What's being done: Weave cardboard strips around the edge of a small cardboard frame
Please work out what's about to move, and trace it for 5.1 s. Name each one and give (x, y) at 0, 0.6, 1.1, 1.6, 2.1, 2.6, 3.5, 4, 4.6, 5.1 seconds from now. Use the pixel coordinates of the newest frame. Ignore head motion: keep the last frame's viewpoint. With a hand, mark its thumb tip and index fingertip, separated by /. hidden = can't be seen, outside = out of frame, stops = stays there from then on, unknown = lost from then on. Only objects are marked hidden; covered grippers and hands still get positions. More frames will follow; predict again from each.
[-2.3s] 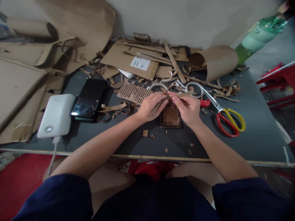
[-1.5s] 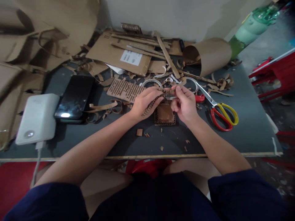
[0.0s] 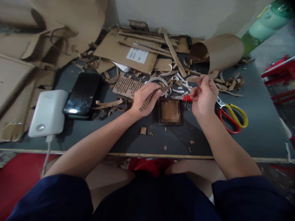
corrugated cardboard strip: (150, 98) (148, 96) (152, 97) (160, 103) (177, 77) (174, 90) (176, 90) (165, 95) stops
left hand: (162, 91)/(163, 92) (161, 89)/(160, 91) (164, 92)/(161, 91) (166, 101)/(174, 94) (160, 94)/(166, 85) (163, 98)/(167, 92) (163, 99)/(164, 100) (159, 98)/(164, 95) (163, 100)/(163, 99) (166, 99)/(165, 97)
right hand: (204, 74)/(197, 80) (191, 77)/(186, 83) (184, 84)/(182, 85) (169, 97)/(165, 95) (185, 88)/(181, 76) (181, 94)/(175, 88) (178, 93)/(173, 88) (173, 99)/(167, 98) (172, 101)/(169, 97) (171, 98)/(170, 97)

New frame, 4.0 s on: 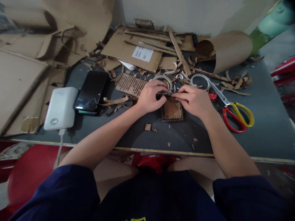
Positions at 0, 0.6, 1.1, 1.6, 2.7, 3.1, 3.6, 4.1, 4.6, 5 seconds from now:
corrugated cardboard strip: (170, 93) (171, 95) (171, 94) (167, 86) (167, 83) (155, 81) (159, 88) (163, 95) (159, 88) (159, 87)
red and yellow handled scissors: (229, 106) (229, 106) (229, 106) (229, 106) (229, 106) (229, 106) (241, 107) (196, 122) (193, 120) (193, 121)
left hand: (164, 96)/(168, 93) (167, 98)/(167, 97) (171, 97)/(170, 95) (168, 88)/(171, 84) (175, 95)/(167, 95) (170, 85)/(165, 89) (173, 91)/(167, 96) (176, 104)/(166, 104) (171, 98)/(165, 99) (172, 97)/(165, 101)
right hand: (178, 97)/(171, 96) (176, 99)/(173, 95) (175, 96)/(174, 96) (175, 90)/(174, 88) (170, 98)/(173, 102) (233, 118)/(237, 116) (230, 117)/(243, 120) (194, 130)/(196, 134) (188, 134)/(195, 135) (188, 134)/(196, 134)

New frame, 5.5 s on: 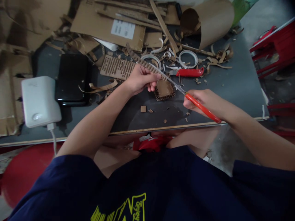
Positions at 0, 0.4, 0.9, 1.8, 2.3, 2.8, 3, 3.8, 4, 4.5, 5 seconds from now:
corrugated cardboard strip: (147, 65) (145, 66) (150, 69) (156, 71) (157, 74) (160, 76) (159, 75) (158, 74) (159, 75) (159, 75) (162, 78)
red and yellow handled scissors: (184, 93) (186, 96) (187, 99) (187, 97) (190, 99) (191, 101) (191, 101) (187, 99) stops
left hand: (165, 76)/(155, 81) (165, 78)/(156, 82) (168, 81)/(157, 85) (167, 79)/(161, 84) (165, 77)/(156, 84) (168, 79)/(158, 88) (169, 80)/(159, 87) (164, 76)/(157, 83) (163, 74)/(154, 81) (165, 76)/(155, 82) (168, 75)/(157, 84)
right hand: (176, 104)/(190, 106) (177, 106)/(193, 106) (178, 105)/(190, 112) (178, 105)/(190, 111) (180, 108)/(192, 111) (181, 110)/(193, 114) (181, 111)/(195, 116) (179, 106)/(195, 112) (177, 105)/(194, 112) (178, 107)/(194, 110) (178, 103)/(194, 112)

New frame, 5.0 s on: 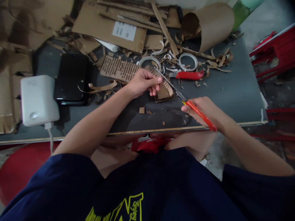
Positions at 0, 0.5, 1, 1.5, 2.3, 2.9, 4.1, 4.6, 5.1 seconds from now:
corrugated cardboard strip: (162, 80) (162, 77) (160, 75) (160, 72) (163, 78) (162, 75) (148, 71) (161, 78) (160, 66)
red and yellow handled scissors: (185, 101) (185, 100) (180, 98) (181, 97) (178, 97) (178, 90) (206, 76) (206, 71) (209, 71)
left hand: (167, 77)/(157, 86) (162, 73)/(154, 80) (161, 72)/(154, 79) (154, 68)/(150, 74) (158, 66)/(151, 73) (156, 64)/(150, 69) (143, 58)/(149, 61) (154, 61)/(149, 67) (154, 63)/(151, 69)
right hand: (176, 106)/(193, 114) (180, 107)/(184, 113) (172, 103)/(188, 111) (172, 102)/(190, 110) (169, 102)/(185, 112) (166, 95)/(183, 103) (198, 81)/(213, 81) (204, 85)/(217, 82) (153, 66)/(151, 65)

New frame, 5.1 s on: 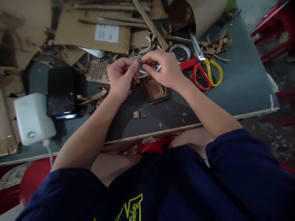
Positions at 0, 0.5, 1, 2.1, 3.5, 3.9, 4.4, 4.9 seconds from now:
corrugated cardboard strip: (147, 65) (146, 65) (146, 70) (151, 74) (151, 74) (152, 74) (151, 75) (154, 73)
left hand: (139, 63)/(138, 70) (141, 70)/(142, 64) (143, 73)/(140, 68) (141, 74)/(138, 73) (142, 74)/(142, 70) (143, 75)/(145, 67) (141, 74)/(144, 69) (141, 74)/(142, 75)
right hand: (139, 66)/(138, 66) (146, 68)/(141, 68) (147, 69)/(143, 68) (148, 73)/(143, 72) (147, 73)/(142, 72) (149, 73)/(145, 71) (148, 74)/(145, 74) (147, 73)/(145, 74)

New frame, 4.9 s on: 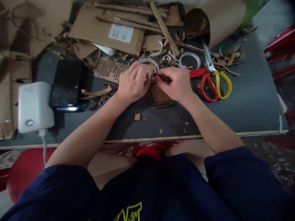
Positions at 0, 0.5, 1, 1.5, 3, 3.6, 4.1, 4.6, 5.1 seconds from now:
corrugated cardboard strip: (163, 77) (164, 85) (163, 74) (161, 75) (162, 74) (162, 75) (161, 76) stops
left hand: (150, 77)/(149, 78) (147, 76)/(146, 77) (152, 77)/(153, 70) (152, 79)/(151, 73) (151, 78)/(150, 73) (150, 76)/(146, 75) (150, 77)/(147, 71) (151, 76)/(148, 71) (152, 76)/(146, 76)
right hand: (155, 76)/(153, 77) (153, 67)/(150, 79) (156, 71)/(150, 71) (154, 75)/(149, 74) (154, 73)/(149, 74) (153, 73)/(149, 74) (154, 75)/(149, 75) stops

